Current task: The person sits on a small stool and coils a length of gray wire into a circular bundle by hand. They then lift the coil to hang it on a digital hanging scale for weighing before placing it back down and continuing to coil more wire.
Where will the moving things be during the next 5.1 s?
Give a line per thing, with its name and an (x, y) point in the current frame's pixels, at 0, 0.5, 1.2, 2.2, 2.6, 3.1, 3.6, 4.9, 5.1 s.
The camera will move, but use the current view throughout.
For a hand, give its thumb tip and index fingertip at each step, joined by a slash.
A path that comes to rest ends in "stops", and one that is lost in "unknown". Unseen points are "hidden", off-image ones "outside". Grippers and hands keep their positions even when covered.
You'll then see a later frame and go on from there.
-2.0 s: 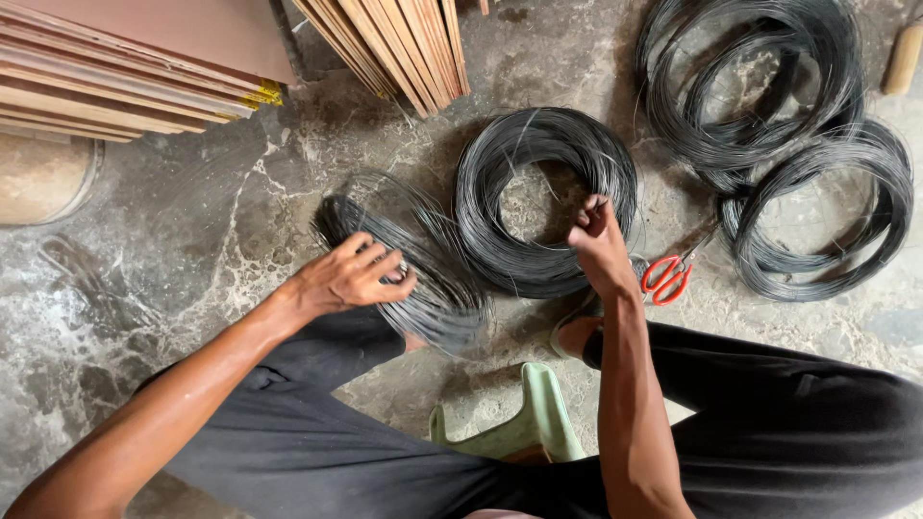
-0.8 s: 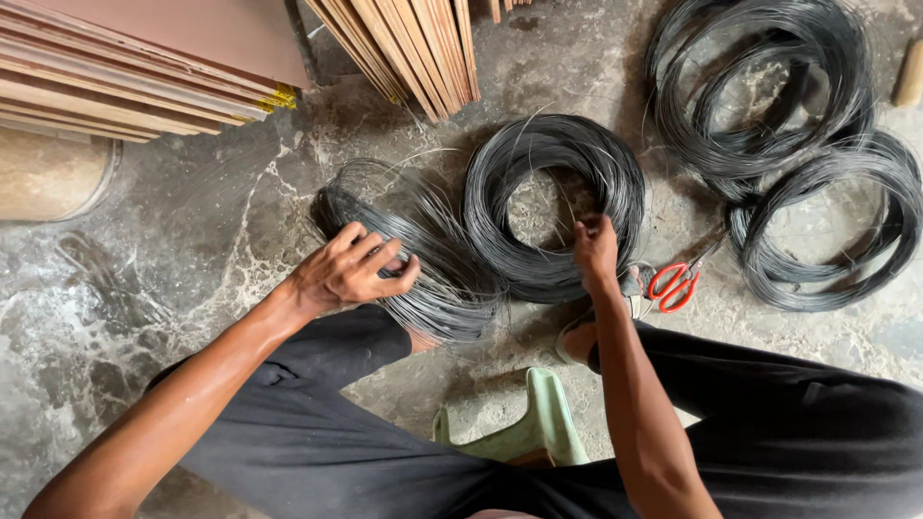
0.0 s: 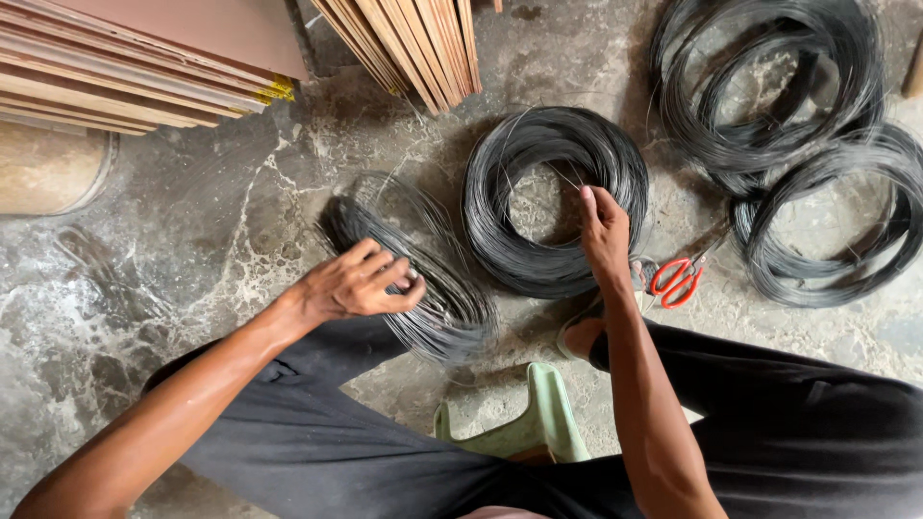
loose bundle of gray wire loops: (408, 268) (426, 271) (424, 261) (423, 281) (438, 288) (434, 271) (432, 284) (439, 278) (438, 271)
left hand: (412, 281)/(412, 286) (437, 286)/(441, 292) (437, 274)/(468, 277) (443, 305)/(438, 302) (446, 307)/(442, 305) (448, 298)/(443, 307) (441, 315)/(434, 320) (453, 280)/(442, 285) (449, 287)/(453, 294)
right hand: (588, 193)/(575, 193) (564, 211)/(551, 197) (478, 299)/(466, 296) (506, 237)/(510, 243) (486, 262)/(483, 251) (526, 249)/(561, 233) (573, 211)/(602, 209) (472, 318)/(452, 297) (482, 268)/(443, 263)

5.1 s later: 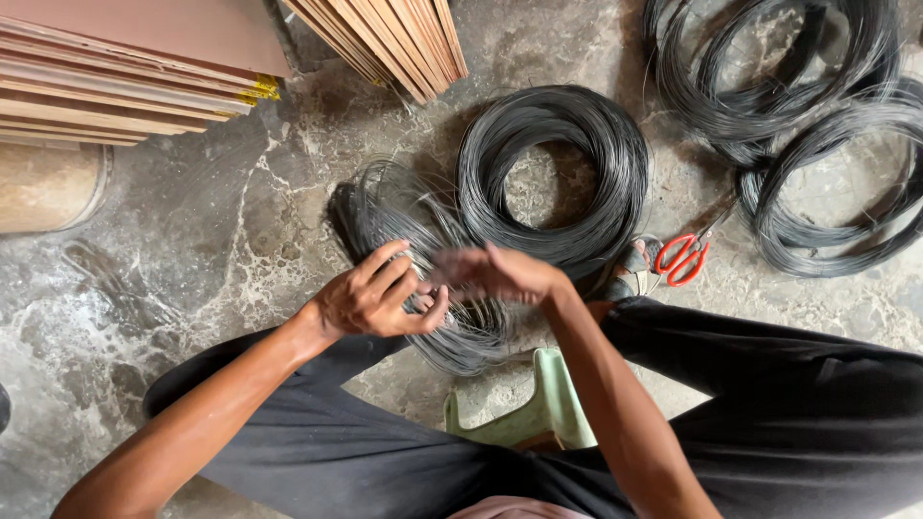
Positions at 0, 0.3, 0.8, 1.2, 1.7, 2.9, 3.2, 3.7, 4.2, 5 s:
loose bundle of gray wire loops: (418, 268) (430, 304) (422, 275) (412, 244) (431, 214) (358, 255) (371, 261) (384, 266) (400, 267) (397, 272)
left hand: (430, 284)/(435, 291) (438, 322)/(444, 337) (432, 288)/(436, 292) (424, 236)/(432, 234) (446, 215)/(454, 211) (331, 266)/(353, 271) (367, 263)/(373, 267) (386, 261)/(391, 261) (422, 272)/(437, 271) (394, 283)/(394, 288)
right hand: (466, 261)/(430, 257) (440, 253)/(436, 257) (450, 274)/(449, 286) (441, 361)/(445, 300) (447, 315)/(451, 284) (635, 186)/(632, 192) (627, 197)/(617, 206) (634, 225)/(632, 210) (449, 323)/(436, 303) (617, 185)/(617, 192)

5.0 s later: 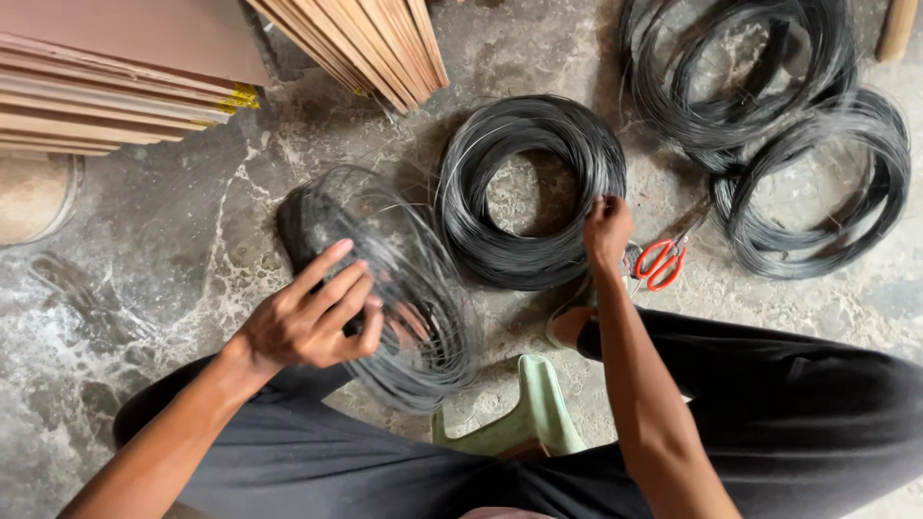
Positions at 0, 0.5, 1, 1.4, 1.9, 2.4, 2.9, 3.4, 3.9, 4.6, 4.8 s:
loose bundle of gray wire loops: (378, 287) (380, 276) (397, 261) (396, 267) (393, 276) (336, 297) (324, 300) (400, 274) (421, 262) (408, 276) (403, 282)
left hand: (375, 298)/(375, 304) (376, 299)/(375, 304) (395, 281)/(393, 284) (394, 268)/(396, 269) (381, 279)/(391, 275) (311, 322)/(319, 330) (289, 315)/(305, 321) (396, 305)/(388, 300) (429, 298)/(440, 282) (411, 303)/(414, 287) (400, 315)/(407, 300)
right hand: (597, 195)/(597, 201) (590, 194)/(603, 192) (615, 193)/(630, 183) (502, 236)/(505, 235) (393, 336)/(406, 342) (583, 208)/(607, 202) (579, 211)/(596, 211) (586, 206)/(602, 206) (586, 200)/(606, 202) (587, 199)/(589, 207) (593, 196)/(602, 190)

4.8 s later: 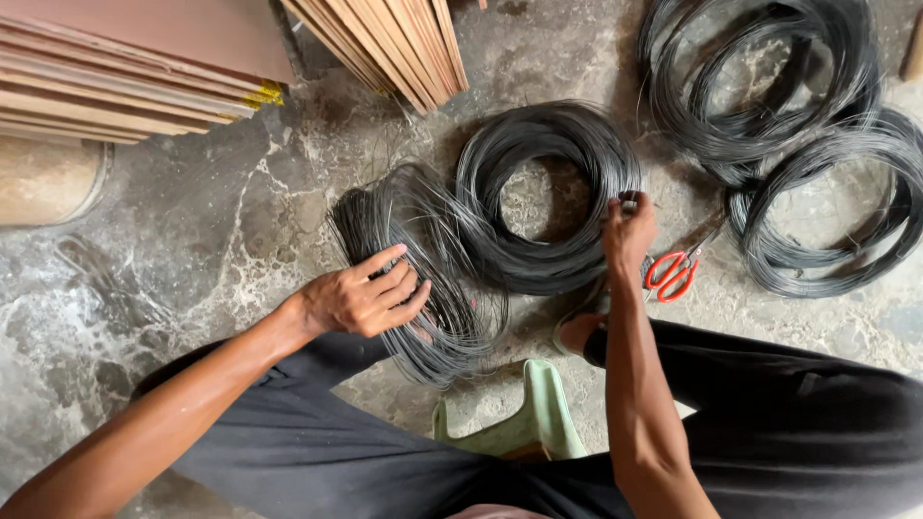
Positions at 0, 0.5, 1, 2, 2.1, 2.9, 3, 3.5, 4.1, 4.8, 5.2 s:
loose bundle of gray wire loops: (420, 272) (396, 278) (380, 279) (392, 300) (399, 292) (368, 286) (371, 286) (379, 284) (401, 275) (411, 276) (419, 265)
left hand: (415, 304)/(423, 290) (385, 305)/(389, 296) (361, 299)/(373, 302) (383, 325)/(400, 324) (384, 319)/(409, 317) (366, 315)/(338, 301) (365, 312)/(337, 302) (375, 284)/(371, 285) (400, 311)/(404, 282) (400, 293)/(406, 286) (423, 271)/(442, 267)
right hand: (609, 201)/(619, 196) (644, 195)/(645, 202) (644, 192)/(644, 204) (420, 311)/(415, 296) (411, 346)/(397, 325) (572, 209)/(567, 210) (556, 213)/(557, 201) (449, 281)/(491, 229) (387, 335)/(374, 314) (578, 185)/(582, 186) (451, 319)/(437, 301)

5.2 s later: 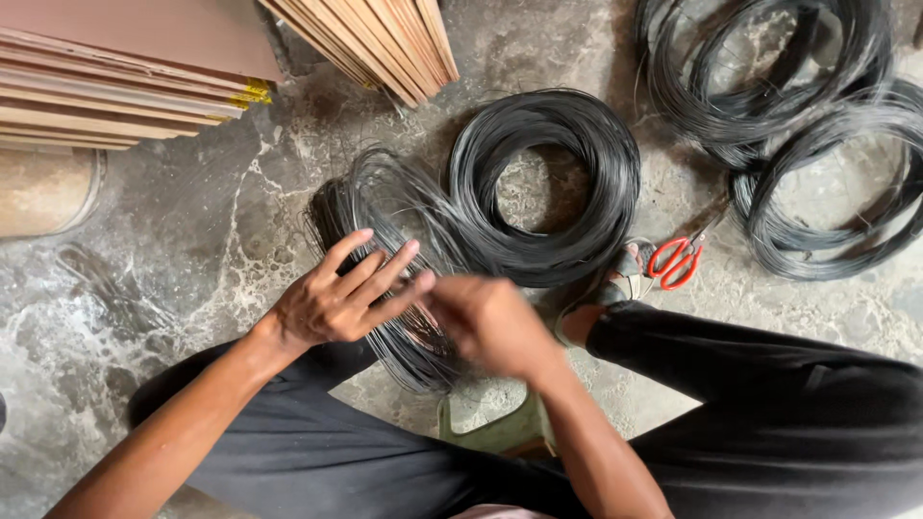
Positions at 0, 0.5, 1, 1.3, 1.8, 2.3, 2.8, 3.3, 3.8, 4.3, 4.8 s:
loose bundle of gray wire loops: (399, 270) (353, 291) (334, 296) (367, 284) (388, 286) (395, 281) (384, 294) (372, 298) (391, 291) (405, 281) (405, 286)
left hand: (404, 275)/(423, 271) (325, 298)/(330, 306) (306, 314)/(305, 318) (347, 294)/(349, 304) (396, 303)/(414, 290) (407, 308)/(412, 286) (392, 327)/(409, 304) (372, 327)/(394, 307) (389, 313)/(403, 289) (413, 290)/(422, 267) (423, 303)/(424, 292)
right hand: (440, 321)/(423, 304) (566, 217)/(648, 205) (599, 196)/(613, 199) (578, 203)/(577, 202) (395, 322)/(397, 315) (378, 379)/(387, 329) (559, 250)/(612, 281) (606, 232)/(608, 232) (555, 222)/(550, 215) (448, 287)/(460, 302) (434, 316)/(462, 322)

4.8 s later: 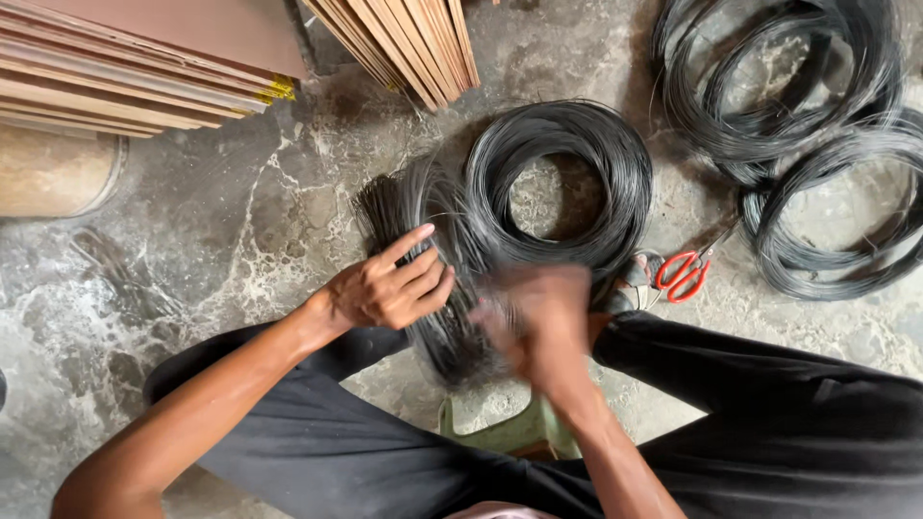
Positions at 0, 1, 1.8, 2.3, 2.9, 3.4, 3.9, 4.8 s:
loose bundle of gray wire loops: (431, 271) (424, 287) (410, 286) (389, 283) (420, 280) (408, 263) (434, 266) (386, 277)
left hand: (448, 288)/(449, 279) (431, 305)/(418, 287) (394, 278)/(395, 285) (378, 287)/(374, 290) (384, 262)/(402, 277) (380, 260)/(389, 267) (424, 266)/(425, 268) (376, 297)/(365, 286)
right hand: (460, 300)/(486, 308) (540, 257)/(594, 250) (499, 278)/(526, 257) (542, 228)/(556, 210) (607, 214)/(628, 218) (602, 185)/(624, 173) (570, 167)/(551, 160) (604, 215)/(615, 212)

